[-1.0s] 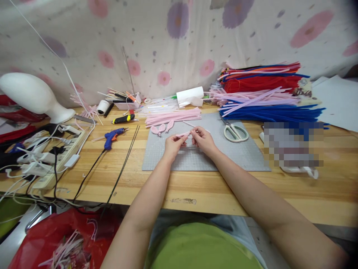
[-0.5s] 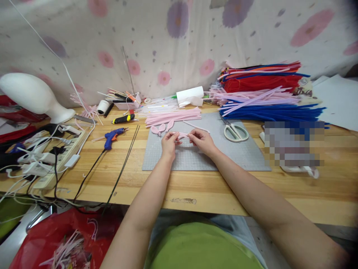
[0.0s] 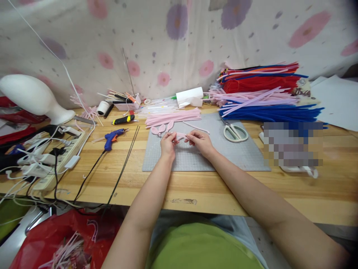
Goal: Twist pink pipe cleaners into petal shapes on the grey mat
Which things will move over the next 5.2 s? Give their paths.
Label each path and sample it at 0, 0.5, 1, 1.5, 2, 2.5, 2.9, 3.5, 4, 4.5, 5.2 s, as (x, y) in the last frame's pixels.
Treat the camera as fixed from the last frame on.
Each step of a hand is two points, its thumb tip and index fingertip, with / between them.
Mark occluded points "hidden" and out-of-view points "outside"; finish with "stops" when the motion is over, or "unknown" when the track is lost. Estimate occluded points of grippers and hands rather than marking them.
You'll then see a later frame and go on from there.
pink pipe cleaner: (196, 128) (195, 126) (190, 127) (186, 135) (178, 132) (177, 134) (182, 134) (182, 134) (184, 141) (182, 139) (184, 138)
left hand: (176, 132)/(174, 136) (172, 131)/(171, 135) (176, 135)/(174, 127) (182, 137)/(183, 134) (172, 129)/(174, 128) (173, 129)/(175, 129) (181, 130)/(185, 130) (178, 131)/(185, 130) (183, 135)/(181, 139) (179, 132)/(180, 134) (180, 129)/(189, 134)
right hand: (187, 135)/(188, 139) (205, 122)/(202, 125) (199, 131)/(198, 132) (192, 137)/(193, 137) (183, 136)/(184, 138) (178, 140)/(182, 144) (181, 138)/(184, 141) (180, 141)/(183, 143) (185, 148)/(189, 149) (183, 145)/(185, 148) (185, 144)/(187, 147)

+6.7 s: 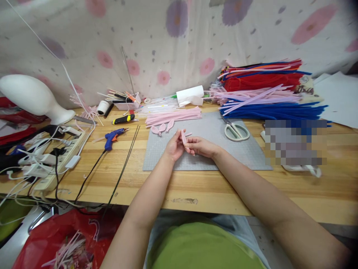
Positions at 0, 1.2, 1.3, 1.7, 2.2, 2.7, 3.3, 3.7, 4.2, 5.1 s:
pink pipe cleaner: (183, 138) (178, 137) (169, 134) (179, 137) (193, 129) (194, 127) (198, 126) stops
folded pink pipe cleaner: hidden hidden (181, 139) (181, 139) (181, 139) (182, 138) (177, 133) (174, 136) (177, 130) (182, 135)
left hand: (181, 129)/(186, 131) (171, 126)/(172, 134) (165, 126)/(166, 132) (174, 126)/(176, 129) (171, 129)/(171, 131) (184, 138)/(180, 136) (175, 136)/(174, 132) (176, 135)/(178, 134) (173, 131)/(172, 129) (176, 132)/(180, 129)
right hand: (184, 145)/(187, 148) (180, 147)/(183, 148) (180, 151)/(183, 153) (183, 140)/(182, 143) (191, 133)/(193, 136) (195, 130)/(194, 132) (196, 131)/(196, 133) (195, 131)/(195, 133) stops

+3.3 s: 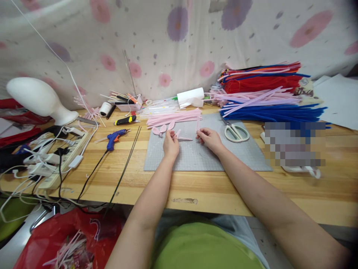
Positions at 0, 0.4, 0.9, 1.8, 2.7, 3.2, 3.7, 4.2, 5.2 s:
pink pipe cleaner: (198, 127) (196, 128) (196, 127) (196, 126) (194, 126) (191, 133) (190, 130) (191, 134) (194, 134)
folded pink pipe cleaner: (177, 134) (175, 137) (178, 130) (183, 136) (185, 138) (185, 137) (179, 132) (186, 137) (188, 139)
left hand: (176, 137)/(175, 132) (177, 136)/(178, 135) (174, 131)/(173, 130) (176, 133)/(181, 130) (185, 141)/(185, 139) (186, 140)/(188, 135) (178, 132)/(182, 133) (188, 135)/(188, 136) (183, 140)/(187, 138)
right hand: (197, 132)/(197, 134) (195, 132)/(195, 134) (195, 132)/(194, 135) (196, 131)/(194, 133) (196, 132)/(192, 134) (193, 138)/(188, 137) (192, 136)/(190, 141) (189, 134)/(190, 135) (195, 132)/(195, 131)

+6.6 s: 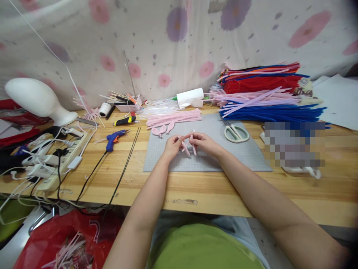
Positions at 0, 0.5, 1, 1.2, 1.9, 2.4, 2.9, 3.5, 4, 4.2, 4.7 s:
pink pipe cleaner: (194, 147) (189, 143) (183, 139) (182, 139) (181, 140) (177, 140) (181, 140) (191, 130) hidden hidden hidden
folded pink pipe cleaner: (186, 149) (187, 143) (181, 141) (180, 140) (179, 139) (175, 139) (158, 133) (178, 136) (179, 136) (182, 136) (182, 140)
left hand: (185, 136)/(183, 142) (185, 134)/(185, 138) (173, 130)/(175, 134) (170, 129)/(173, 134) (174, 130)/(179, 131) (172, 128)/(177, 132) (154, 126)/(159, 127) (184, 136)/(183, 132) (182, 135)/(182, 137) (184, 136)/(184, 135) (180, 134)/(180, 135)
right hand: (189, 141)/(186, 140) (187, 135)/(189, 136) (188, 145)/(184, 146) (187, 146)/(185, 147) (183, 143)/(186, 144) (180, 145)/(183, 150) (184, 144)/(186, 148) (193, 136)/(192, 140) (184, 143)/(185, 131) (186, 136)/(185, 135) (189, 135)/(184, 130)

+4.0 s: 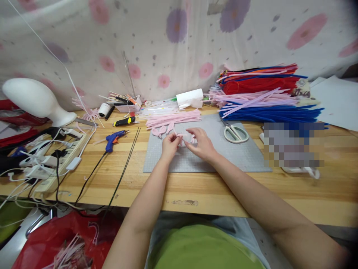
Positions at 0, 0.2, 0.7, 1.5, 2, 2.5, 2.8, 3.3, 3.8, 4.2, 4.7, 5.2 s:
folded pink pipe cleaner: (179, 137) (182, 137) (181, 140) (180, 146) (185, 147) (180, 139) (175, 138) (176, 135) (174, 134) (172, 132) (189, 145) (192, 141)
left hand: (182, 136)/(182, 137) (184, 137)/(184, 135) (180, 135)/(180, 136) (184, 136)/(184, 134) (186, 137)/(186, 136) (179, 132)/(178, 132) (170, 129)/(169, 131) (169, 128)/(170, 130) (177, 135)/(180, 135) (175, 132)/(177, 134) (193, 141)/(194, 142) (196, 142)/(195, 143)
right hand: (184, 143)/(185, 131) (186, 137)/(185, 136) (188, 135)/(184, 131) (181, 147)/(177, 137) (182, 139)/(180, 127) (182, 144)/(180, 146) (183, 145)/(184, 151) (182, 144)/(185, 147) (180, 146)/(184, 148) (179, 147)/(185, 146) (189, 134)/(188, 138) (190, 131)/(191, 134)

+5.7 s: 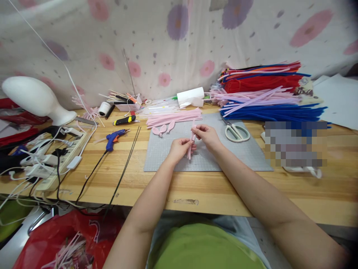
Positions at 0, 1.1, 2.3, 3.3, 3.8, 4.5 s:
folded pink pipe cleaner: (192, 140) (181, 132) (194, 134) (190, 144) (190, 147) (186, 144)
folded pink pipe cleaner: hidden (193, 136) (206, 120) (194, 133) (189, 135) (193, 153)
left hand: (196, 140)/(195, 142) (184, 134)/(184, 136) (191, 141)/(193, 140) (194, 141)/(191, 143) (194, 141)/(187, 135) (183, 133)/(182, 135)
right hand: (192, 128)/(194, 131) (198, 139)/(197, 139) (205, 122)/(206, 116) (195, 134)/(194, 128) (192, 132)/(187, 124) (186, 143)/(181, 146)

